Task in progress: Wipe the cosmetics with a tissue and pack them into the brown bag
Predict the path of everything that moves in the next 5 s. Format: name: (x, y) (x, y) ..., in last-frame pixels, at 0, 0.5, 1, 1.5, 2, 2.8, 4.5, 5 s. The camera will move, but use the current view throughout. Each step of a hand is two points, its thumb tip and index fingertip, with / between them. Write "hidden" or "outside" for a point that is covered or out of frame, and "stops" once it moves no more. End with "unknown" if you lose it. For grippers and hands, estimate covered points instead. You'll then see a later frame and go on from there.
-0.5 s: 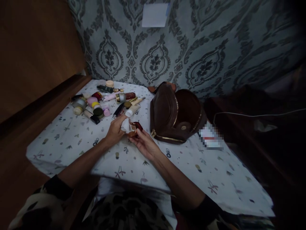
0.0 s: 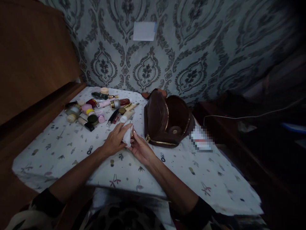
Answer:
white tissue: (128, 135) (124, 143) (121, 145) (121, 141) (122, 132) (116, 134) (127, 145) (125, 146)
red jar with rose-gold lid: (132, 133) (133, 144) (130, 140) (128, 142) (133, 137) (161, 128) hidden hidden
left hand: (132, 139)/(133, 124) (132, 143)/(138, 132) (128, 128)/(133, 131) (128, 126)/(124, 136) (128, 130)/(131, 128) (115, 119)/(112, 121) (128, 139)/(127, 136) (126, 138)/(127, 135)
right hand: (134, 130)/(131, 133) (129, 139)/(128, 136) (128, 140)/(128, 132) (120, 153)/(130, 126) (126, 146)/(133, 127) (152, 135)/(158, 122) unknown

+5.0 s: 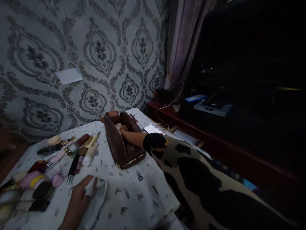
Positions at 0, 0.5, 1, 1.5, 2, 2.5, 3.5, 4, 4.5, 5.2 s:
white tissue: (96, 197) (93, 197) (82, 193) (75, 179) (75, 161) (70, 155) (79, 177) (83, 176) (76, 180) (71, 176)
frosted jar with gold and amber lid: (72, 149) (72, 149) (72, 149) (72, 149) (71, 148) (63, 142) (94, 168) (92, 172) (84, 183) (89, 174)
left hand: (92, 186)/(94, 179) (91, 182)/(92, 187) (75, 173)/(81, 175) (60, 168)/(65, 163) (74, 152)/(69, 144) (66, 145)/(57, 140) (74, 174)/(82, 163) (88, 169)/(95, 163) (65, 168)/(82, 163) (52, 177)/(72, 167)

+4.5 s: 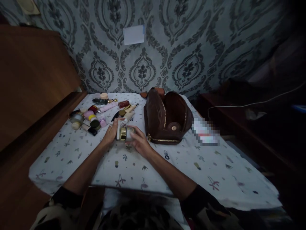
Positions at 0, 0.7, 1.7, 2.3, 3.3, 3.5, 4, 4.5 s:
white tissue: (119, 129) (119, 124) (121, 128) (120, 127) (130, 131) (132, 132) (129, 132) (127, 131)
frosted jar with gold and amber lid: (125, 134) (129, 130) (128, 134) (125, 136) (134, 129) (137, 130) (132, 127) (131, 130)
left hand: (116, 117)/(124, 120) (110, 117)/(120, 118) (125, 124)/(126, 123) (125, 126)/(124, 126) unknown
right hand: (130, 133)/(127, 127) (133, 129)/(133, 126) (124, 140)/(128, 127) (123, 144)/(124, 128) (129, 131)/(136, 126) (132, 129)/(137, 126) (135, 128)/(131, 130) (125, 138)/(130, 127)

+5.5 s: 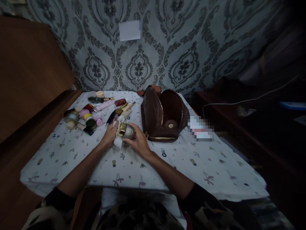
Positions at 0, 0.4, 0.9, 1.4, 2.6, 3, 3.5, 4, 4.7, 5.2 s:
white tissue: (118, 139) (119, 132) (125, 131) (117, 122) (124, 134) (126, 132) (125, 134) (127, 136) (126, 136) (126, 139)
frosted jar with gold and amber lid: (126, 131) (129, 130) (132, 127) (131, 128) (128, 129) (129, 127) (130, 129) (129, 128) (128, 129) (130, 132)
left hand: (120, 120)/(122, 123) (122, 124)/(121, 123) (130, 133)/(126, 118) (114, 121)/(116, 112) (132, 138)/(129, 122) (125, 127)/(126, 122) (131, 138)/(130, 122) (126, 129)/(127, 122) (131, 134)/(126, 123) (128, 134)/(131, 124)
right hand: (123, 139)/(127, 124) (124, 135)/(128, 124) (133, 127)/(128, 126) (135, 124)/(129, 124) (132, 127)/(127, 125) (131, 125)/(127, 128) (133, 125)/(128, 125) (131, 126)/(128, 127) stops

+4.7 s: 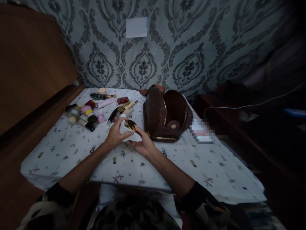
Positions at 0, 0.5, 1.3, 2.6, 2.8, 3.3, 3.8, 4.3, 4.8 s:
white tissue: (128, 134) (128, 137) (121, 136) (119, 126) (116, 125) (122, 126) (124, 127) (121, 137) (125, 129)
frosted jar with gold and amber lid: (130, 127) (133, 130) (130, 133) (129, 132) (128, 133) (130, 131) (129, 129) (127, 131) (133, 127)
left hand: (133, 132)/(128, 121) (131, 132)/(134, 122) (125, 119)/(127, 117) (121, 120)/(127, 119) (120, 118)/(124, 117) (123, 127)/(133, 125) (125, 121)/(130, 122) (122, 118)/(127, 121) (126, 122)/(127, 123)
right hand: (133, 125)/(131, 125) (133, 127)/(129, 126) (132, 127)/(130, 128) (128, 130)/(130, 126) (132, 125)/(130, 129) (133, 125)/(133, 126) (127, 131)/(130, 126) (123, 137)/(127, 123) (128, 131)/(133, 119)

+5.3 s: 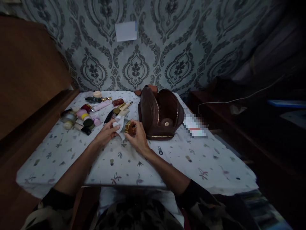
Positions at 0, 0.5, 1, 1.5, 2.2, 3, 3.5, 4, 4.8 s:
white tissue: (119, 127) (117, 129) (115, 133) (115, 130) (115, 130) (114, 133) (113, 128) (113, 127) (109, 124)
frosted jar with gold and amber lid: (129, 128) (126, 129) (123, 130) (123, 131) (123, 131) (124, 131) (121, 130) (120, 131) (115, 131)
left hand: (121, 126)/(118, 125) (120, 127)/(120, 121) (119, 121)/(121, 123) (118, 121)/(119, 123) (122, 125)/(119, 122) (122, 125)/(122, 122) (120, 121)/(118, 121) (120, 122)/(121, 122) (114, 117)/(116, 122)
right hand: (126, 133)/(129, 121) (122, 136)/(125, 122) (120, 138)/(125, 122) (119, 138)/(123, 126) (119, 138)/(123, 122) (122, 138)/(122, 123) (119, 137)/(125, 125) (121, 139)/(119, 124) (118, 139)/(120, 124)

